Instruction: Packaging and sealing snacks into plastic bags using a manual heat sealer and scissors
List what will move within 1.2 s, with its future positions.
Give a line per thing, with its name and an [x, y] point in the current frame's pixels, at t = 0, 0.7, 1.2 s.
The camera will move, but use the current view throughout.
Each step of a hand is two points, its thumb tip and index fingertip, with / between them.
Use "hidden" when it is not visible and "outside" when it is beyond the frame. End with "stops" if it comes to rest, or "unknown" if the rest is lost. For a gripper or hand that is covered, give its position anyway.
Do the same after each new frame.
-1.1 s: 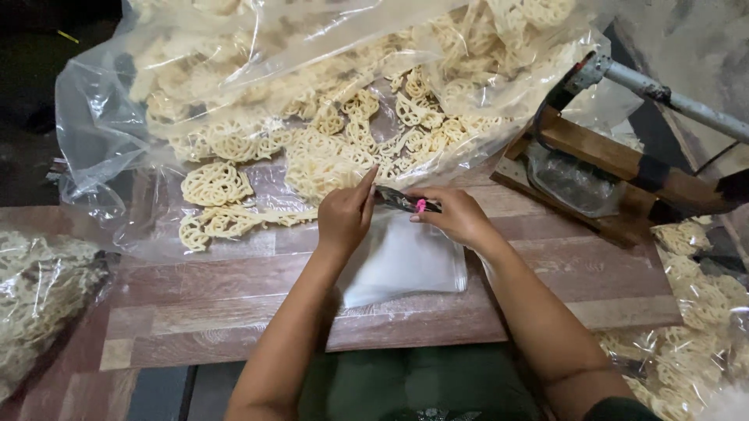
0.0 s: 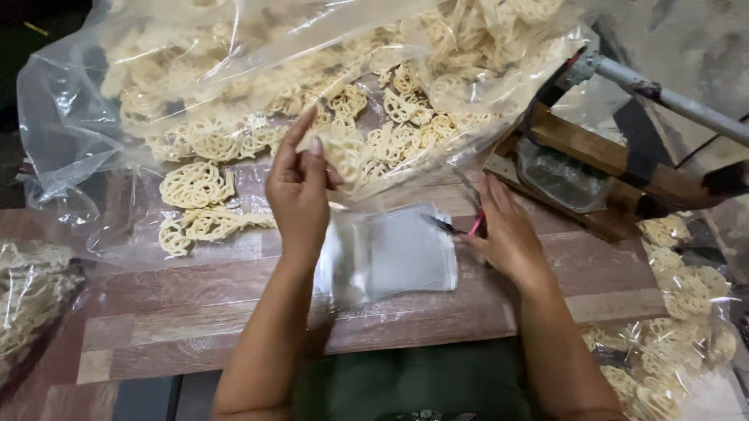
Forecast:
small clear bag of crackers: hidden [471, 231] [500, 229]
left hand: [314, 145]/[306, 111] [485, 222]/[465, 177] [532, 206]/[510, 165]
right hand: [458, 242]/[481, 177] [498, 191]/[497, 184] [537, 192]/[534, 184]

